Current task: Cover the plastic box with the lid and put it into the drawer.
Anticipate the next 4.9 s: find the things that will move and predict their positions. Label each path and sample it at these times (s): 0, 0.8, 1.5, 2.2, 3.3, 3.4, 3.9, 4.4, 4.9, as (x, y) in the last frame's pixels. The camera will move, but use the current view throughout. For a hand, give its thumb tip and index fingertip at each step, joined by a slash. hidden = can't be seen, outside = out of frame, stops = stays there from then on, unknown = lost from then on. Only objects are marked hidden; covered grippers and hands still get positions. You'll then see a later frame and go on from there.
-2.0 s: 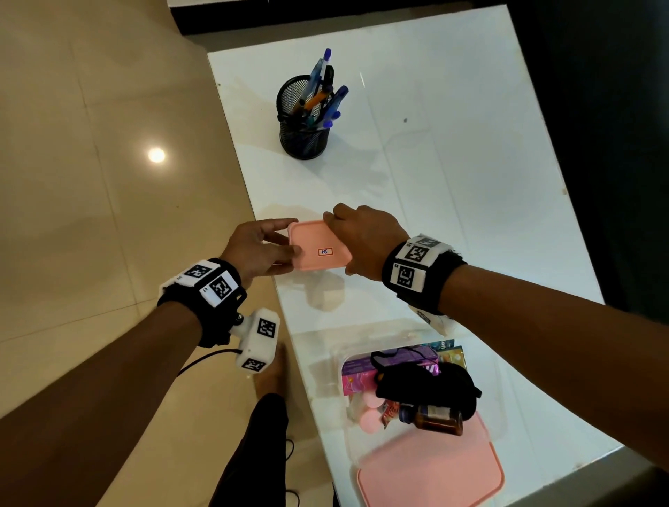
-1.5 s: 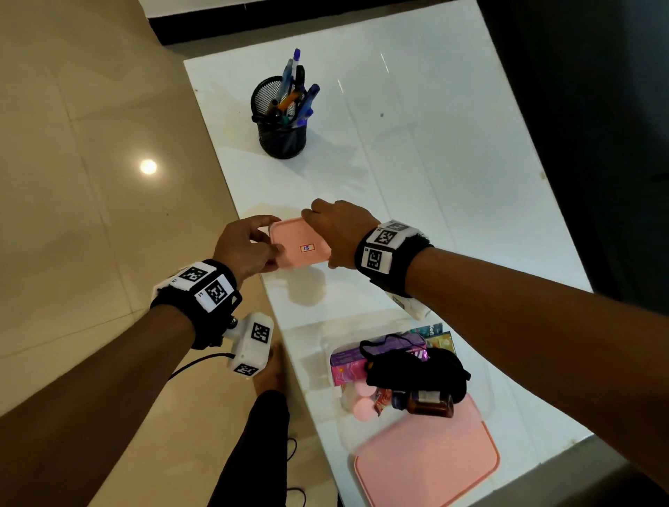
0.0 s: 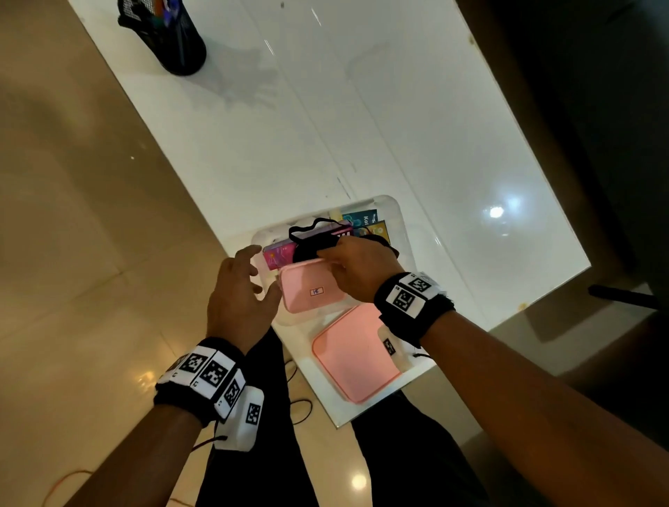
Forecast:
large pink lid: (359, 350) (381, 340) (495, 311) (336, 261) (333, 266) stops
left hand: (279, 283)/(262, 249) (327, 366)/(311, 351) (407, 337)/(394, 342) (269, 309)/(251, 271) (263, 288)/(254, 238) (264, 288)/(255, 234) (266, 287)/(255, 231) (273, 304)/(263, 278) (280, 301)/(252, 248)
right hand: (334, 265)/(310, 251) (432, 314)/(440, 292) (579, 298)/(564, 275) (404, 261)/(406, 226) (400, 266)/(405, 229) (402, 244)/(405, 218) (400, 214)/(398, 207) (408, 283)/(405, 271) (404, 277)/(422, 242)

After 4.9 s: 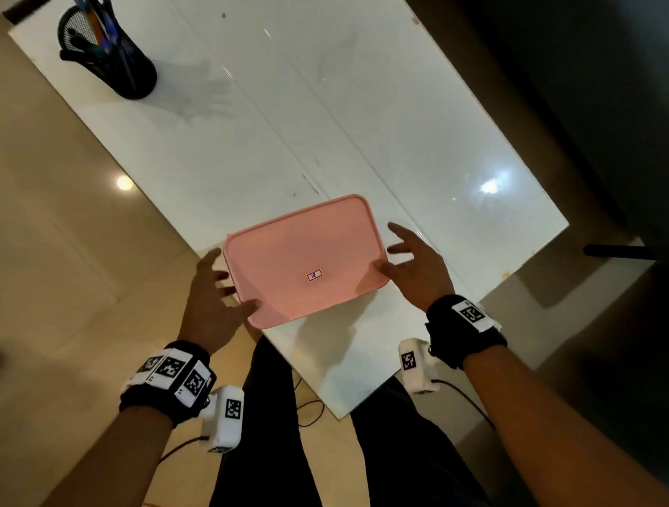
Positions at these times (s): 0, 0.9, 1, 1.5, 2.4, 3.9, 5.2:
large pink lid: (306, 261) (306, 261) (307, 260) (267, 295) (120, 339) (144, 287) (188, 285)
clear plastic box: (306, 263) (307, 263) (307, 262) (258, 298) (113, 344) (141, 288) (187, 286)
white drawer: hidden hidden hidden hidden (220, 300) (206, 305) (226, 306)
left hand: (259, 303)/(225, 255) (282, 319)/(248, 218) (281, 317)/(248, 217) (211, 294)/(205, 261) (30, 359)/(75, 313) (90, 279)/(118, 263) (134, 302)/(134, 300)
right hand: (376, 261)/(390, 225) (363, 272)/(359, 196) (364, 275)/(369, 200) (277, 349)/(335, 307) (164, 400)/(193, 357) (138, 363)/(157, 348) (155, 355)/(188, 336)

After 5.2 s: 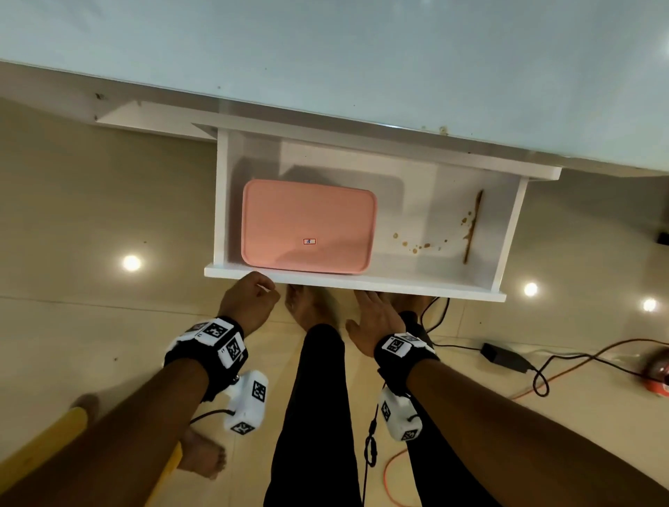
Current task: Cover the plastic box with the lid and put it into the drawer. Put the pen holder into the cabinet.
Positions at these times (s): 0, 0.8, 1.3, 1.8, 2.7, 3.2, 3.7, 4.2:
white drawer: (364, 217) (370, 156) (382, 147) stops
black mesh pen holder with pens: outside outside outside outside outside (106, 235) (128, 121) (150, 103)
left hand: (276, 290)/(273, 288) (285, 199)/(293, 193) (233, 167)/(245, 161) outside outside (149, 255)/(99, 225) (153, 148)/(118, 117) (167, 134)/(125, 99)
right hand: (345, 322)/(353, 281) (357, 197)/(375, 159) (346, 180)/(338, 160) (175, 20)/outside (92, 50)/outside (229, 203)/(205, 148) (219, 158)/(197, 100) (219, 153)/(200, 99)

